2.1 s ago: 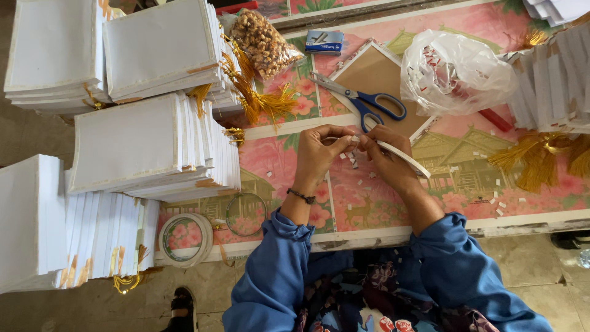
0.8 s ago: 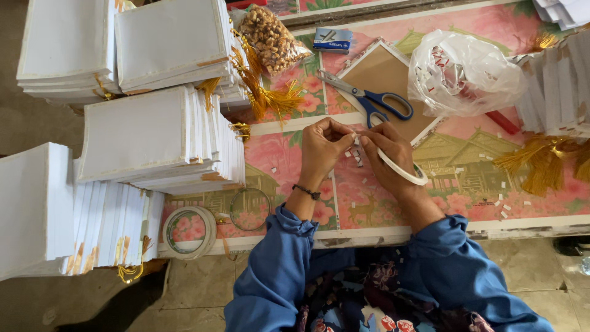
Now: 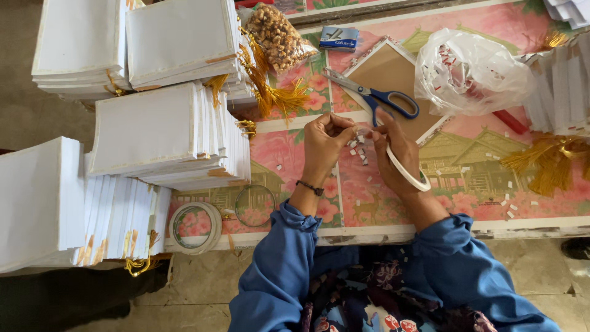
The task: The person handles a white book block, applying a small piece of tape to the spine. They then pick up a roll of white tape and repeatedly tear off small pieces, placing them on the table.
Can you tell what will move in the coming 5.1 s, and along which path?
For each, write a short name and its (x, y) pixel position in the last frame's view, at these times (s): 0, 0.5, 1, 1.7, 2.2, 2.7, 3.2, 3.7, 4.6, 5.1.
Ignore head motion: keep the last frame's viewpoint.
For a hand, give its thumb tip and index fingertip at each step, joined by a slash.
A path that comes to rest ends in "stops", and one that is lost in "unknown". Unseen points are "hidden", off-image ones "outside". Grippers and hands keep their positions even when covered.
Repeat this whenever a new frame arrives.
white tape roll: (407, 170) (399, 178) (395, 180) (420, 164) (417, 164) (413, 162) (419, 157) (424, 151) stops
left hand: (356, 129)/(352, 126) (350, 123)/(336, 124) (351, 124)/(328, 128) (366, 126)/(339, 125) (365, 128)/(340, 127) (366, 131)/(345, 130) (371, 133)/(362, 135) (380, 135)/(360, 150) (314, 141)/(317, 140) (320, 127)/(325, 123)
right hand: (378, 132)/(378, 115) (364, 140)/(361, 136) (362, 142)/(359, 143) (389, 125)/(378, 137) (397, 122)/(403, 100) (372, 132)/(371, 129) (374, 131)/(374, 134) (376, 135)/(377, 137) (380, 133)/(378, 128) (386, 129)/(381, 118)

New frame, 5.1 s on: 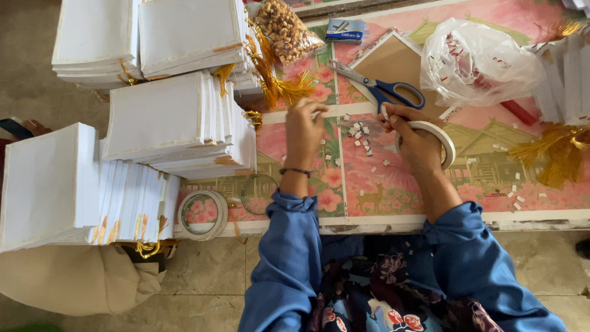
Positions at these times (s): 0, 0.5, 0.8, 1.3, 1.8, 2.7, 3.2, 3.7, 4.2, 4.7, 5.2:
white tape roll: (430, 142) (432, 144) (426, 144) (427, 142) (448, 137) (417, 144) (420, 146) (426, 144) (428, 141) (426, 142) (423, 144)
left hand: (325, 117)/(330, 113) (349, 117)/(348, 115) (369, 123)/(366, 118) (371, 118)/(368, 111) (379, 129)/(376, 120) (356, 110)/(362, 105) (361, 110)/(362, 111) (369, 119)/(366, 114) (366, 121)/(365, 115) (365, 124)/(367, 118) (375, 128)/(369, 119)
right hand: (391, 118)/(386, 107) (386, 119)/(389, 94) (378, 125)/(393, 89) (379, 124)/(402, 92) (410, 106)/(442, 83) (374, 130)/(387, 98) (380, 124)/(394, 93) (383, 113)/(392, 99) (382, 119)/(379, 116) (383, 121)/(378, 115) (381, 121)/(374, 116)

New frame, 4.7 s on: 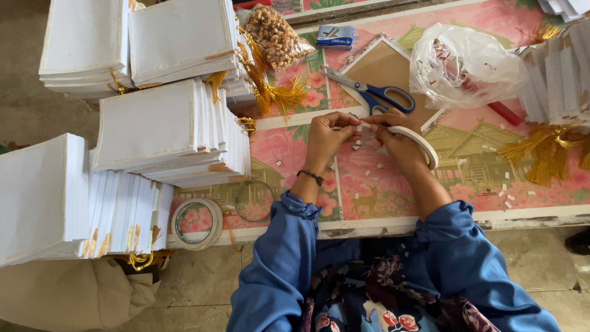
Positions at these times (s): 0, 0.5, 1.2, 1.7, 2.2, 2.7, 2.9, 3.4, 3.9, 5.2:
left hand: (356, 128)/(358, 122) (366, 131)/(360, 123) (366, 124)/(360, 119) (370, 126)/(364, 122) (365, 123)/(359, 116) (366, 128)/(368, 114) (367, 128)/(369, 116) (367, 128)/(362, 115) (364, 125)/(360, 121) (353, 119)/(349, 110)
right hand: (374, 125)/(368, 119) (371, 125)/(365, 120) (369, 124)/(363, 117) (377, 120)/(366, 111) (383, 114)/(378, 124) stops

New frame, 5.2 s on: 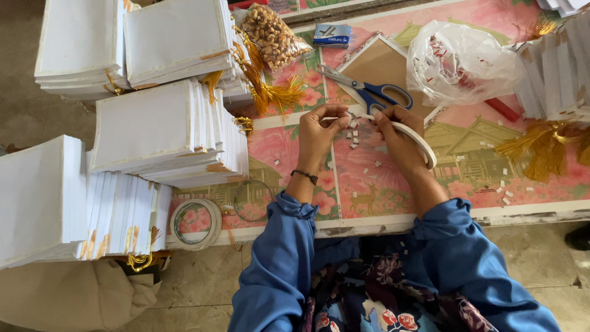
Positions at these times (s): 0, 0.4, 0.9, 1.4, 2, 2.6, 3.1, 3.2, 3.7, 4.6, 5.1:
white tape roll: (416, 143) (412, 142) (408, 142) (407, 141) (409, 142) (409, 141) (412, 144) (411, 145) (406, 148) (394, 162) (395, 167)
left hand: (350, 117)/(346, 108) (353, 123)/(351, 117) (350, 125)/(352, 115) (352, 125)/(354, 115) (354, 126)/(354, 116) (357, 127)/(357, 117) (355, 123)/(353, 117) (353, 123)/(351, 117) (354, 121)/(351, 116) (344, 117)/(346, 116) (317, 107)/(317, 107)
right hand: (378, 113)/(376, 123) (373, 117)/(372, 127) (367, 118)/(370, 127) (362, 119)/(372, 125) (361, 122)/(373, 126) (362, 121)/(374, 126) (370, 116)/(374, 127) (373, 112)/(374, 129) (371, 113)/(372, 137) (358, 125)/(365, 132) (362, 133)/(365, 144)

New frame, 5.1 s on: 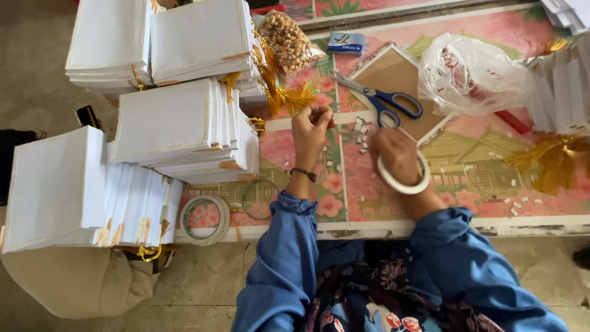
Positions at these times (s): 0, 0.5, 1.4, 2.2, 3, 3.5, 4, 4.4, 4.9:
white tape roll: (404, 172) (417, 160) (418, 158) (417, 150) (411, 149) (406, 152) (403, 158) (405, 157) (415, 147)
left hand: (329, 110)/(329, 110) (321, 112)/(316, 108) (318, 120)/(319, 118) (354, 135)/(355, 132) (357, 132)/(357, 126) (355, 124)/(353, 120) (340, 115)/(335, 111) (333, 111)/(328, 108) (352, 126)/(351, 121)
right hand: (373, 137)/(375, 147) (394, 117)/(394, 124) (398, 112)/(394, 121) (388, 120)/(392, 122) (377, 131)/(378, 124) (359, 142)/(365, 127) (360, 152)/(359, 131) (364, 149)/(358, 127) (372, 136)/(373, 117)

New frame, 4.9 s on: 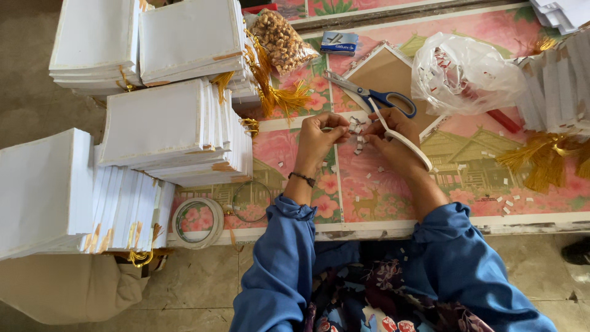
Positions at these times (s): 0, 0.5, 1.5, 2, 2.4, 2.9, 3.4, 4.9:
left hand: (347, 127)/(346, 123) (359, 141)/(358, 137) (342, 124)/(340, 118) (354, 124)/(353, 122) (349, 126)/(349, 117) (350, 125)/(352, 119) (347, 128)/(349, 120) (351, 133)/(353, 125)
right hand: (367, 138)/(368, 118) (363, 138)/(367, 119) (371, 131)/(373, 116) (376, 121)/(376, 119) (375, 119)/(369, 129) (370, 122)/(366, 133) (370, 124)/(368, 136) (364, 128)/(367, 142)

